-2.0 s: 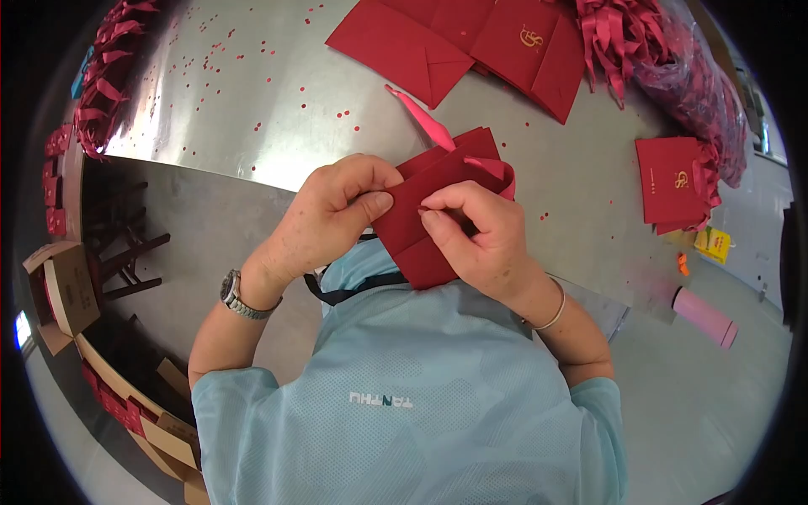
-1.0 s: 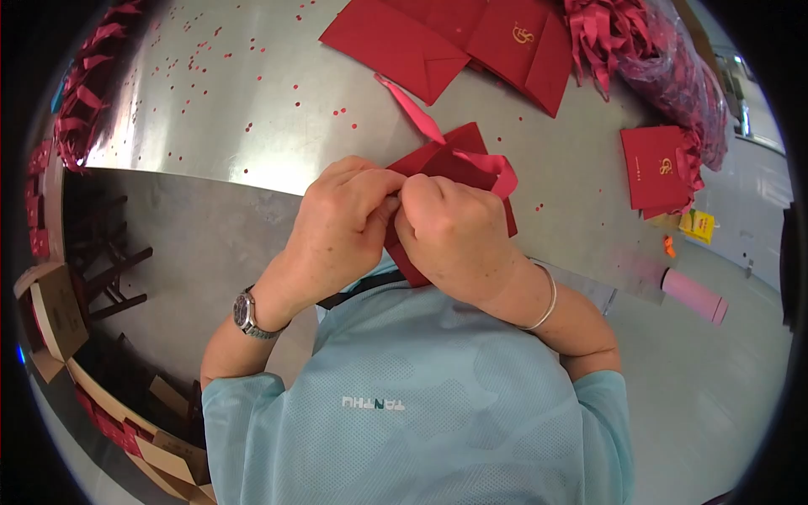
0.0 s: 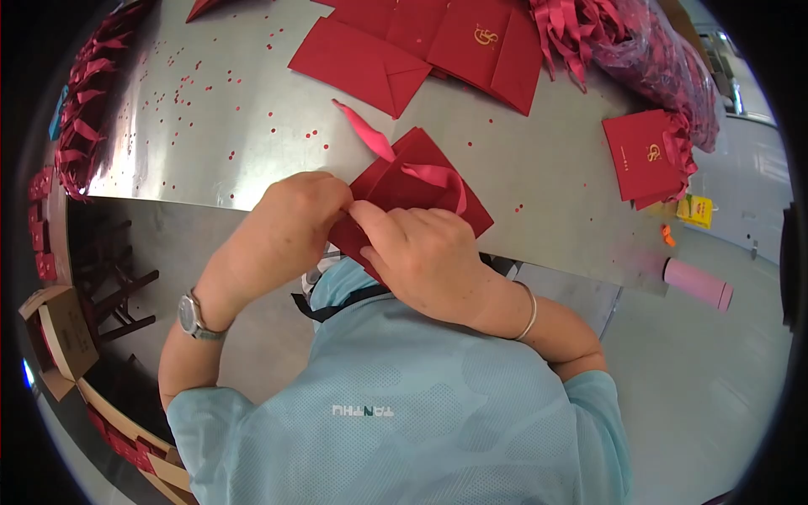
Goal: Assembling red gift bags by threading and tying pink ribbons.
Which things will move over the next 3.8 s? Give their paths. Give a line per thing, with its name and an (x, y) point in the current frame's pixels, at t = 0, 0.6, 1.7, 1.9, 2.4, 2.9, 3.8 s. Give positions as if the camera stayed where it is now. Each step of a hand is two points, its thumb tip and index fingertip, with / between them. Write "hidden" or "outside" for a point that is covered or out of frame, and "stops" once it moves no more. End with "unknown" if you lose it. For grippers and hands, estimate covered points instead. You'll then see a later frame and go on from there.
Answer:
red gift bag with gold logo: (410, 202) (417, 214) (446, 227) (447, 226) (441, 227) (430, 236) (624, 145)
pink satin ribbon: (433, 174) (414, 184) (428, 153) (434, 167) (423, 190) (426, 198) (633, 103)
left hand: (329, 224)/(342, 216) (257, 163)/(268, 116) (446, 206)/(446, 180) (427, 186)/(427, 177) (403, 168)/(418, 145) (351, 167)/(365, 160) (338, 153)/(341, 109)
right hand: (369, 247)/(368, 218) (453, 219)/(459, 195) (429, 142)/(440, 152) (438, 134)/(447, 148) (467, 118)/(466, 121) (458, 170)/(464, 152) (663, 130)/(680, 101)

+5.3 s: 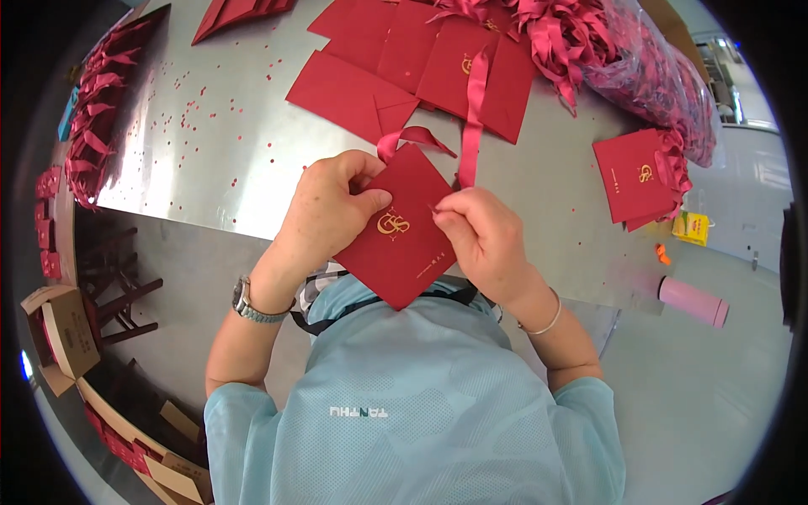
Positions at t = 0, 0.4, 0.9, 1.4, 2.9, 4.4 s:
pink satin ribbon: (472, 133) (472, 137) (471, 135) (467, 133) (463, 122) (456, 122)
left hand: (381, 195)/(377, 178) (385, 196)/(397, 186) (385, 195)/(399, 186) (384, 194)/(399, 182) (385, 197)/(396, 188) (388, 194)/(396, 180)
right hand: (429, 219)/(444, 211) (410, 199)/(425, 200) (409, 194)/(423, 198) (405, 192)/(418, 196) (411, 193)/(424, 195) (413, 193)/(428, 196)

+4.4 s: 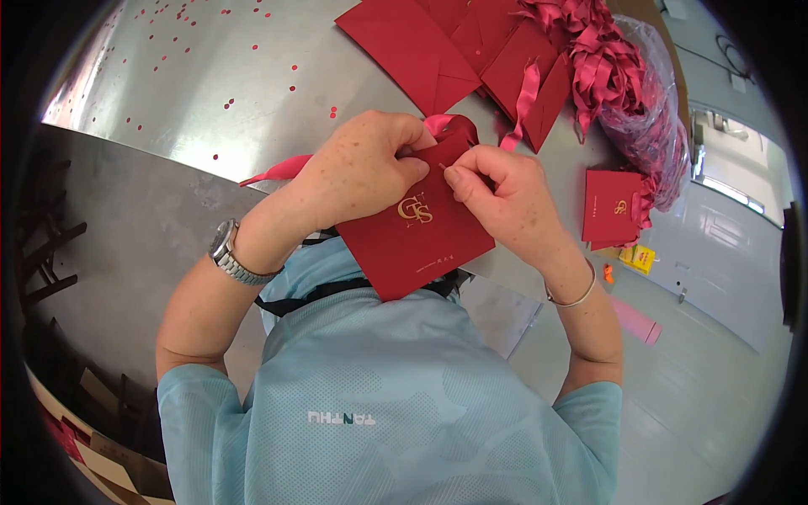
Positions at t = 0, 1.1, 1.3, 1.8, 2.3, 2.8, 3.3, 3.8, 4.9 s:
red gift bag with gold logo: (414, 217) (404, 226) (406, 237) (413, 237) (430, 232) (412, 219) (409, 217) (420, 231) (416, 222)
pink satin ribbon: (442, 122) (444, 134) (448, 136) (448, 142) (468, 148) (418, 119) (424, 115) (448, 138) (456, 140)
pink satin ribbon: (519, 122) (517, 133) (518, 143) (460, 190) (474, 196) (423, 176) (474, 228) (534, 237) (462, 185)
left hand: (414, 168)/(422, 154) (414, 169)/(426, 166) (423, 176)/(431, 176) (342, 111)/(348, 103) (379, 208)/(384, 183) (336, 211)/(330, 203) (339, 191)/(332, 186) (361, 214)/(361, 202) (355, 215)/(363, 206)
right hand: (449, 176)/(460, 183) (424, 190)/(452, 162) (425, 205)/(463, 175) (436, 207)/(463, 172) (459, 217)/(480, 173) (509, 169)/(504, 158) (531, 297)/(523, 280) (582, 327)/(571, 289) (396, 217)/(409, 224)

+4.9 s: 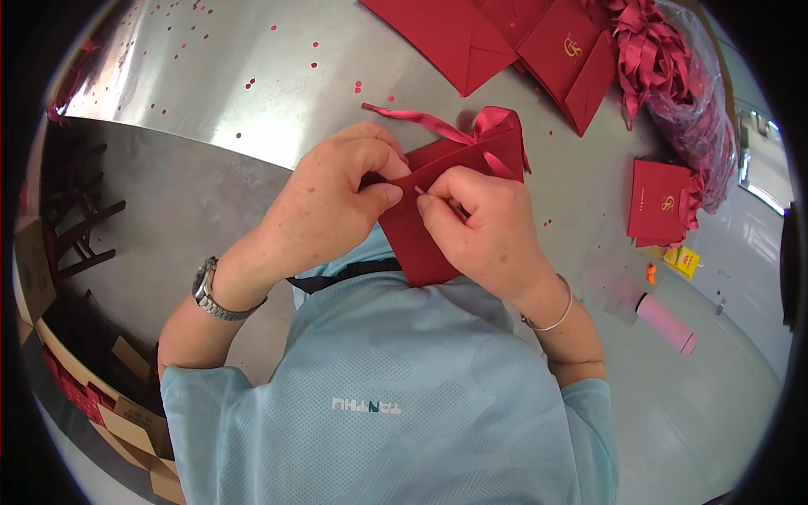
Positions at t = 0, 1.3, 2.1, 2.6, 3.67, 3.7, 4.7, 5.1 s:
red gift bag with gold logo: (448, 202) (448, 205) (445, 200) (439, 210) (443, 196) stops
pink satin ribbon: (492, 117) (496, 118) (488, 114) (485, 121) (527, 115) (527, 115) (527, 115) (515, 129)
pink satin ribbon: (497, 164) (504, 168) (493, 154) (462, 143) (445, 170) (448, 170) (436, 147) (427, 150)
left hand: (384, 193)/(392, 184) (380, 185)/(405, 173) (392, 183)/(413, 166) (389, 187)/(409, 179) (341, 55)/(361, 40) (353, 55)/(375, 36) (365, 30)/(375, 13) (388, 230)/(373, 224)
right hand: (426, 196)/(441, 204) (432, 205)/(443, 207) (417, 186)/(435, 170) (399, 211)/(430, 190) (464, 241)/(510, 180) (465, 242)/(510, 180) (461, 237)/(504, 176) (456, 240)/(508, 184)

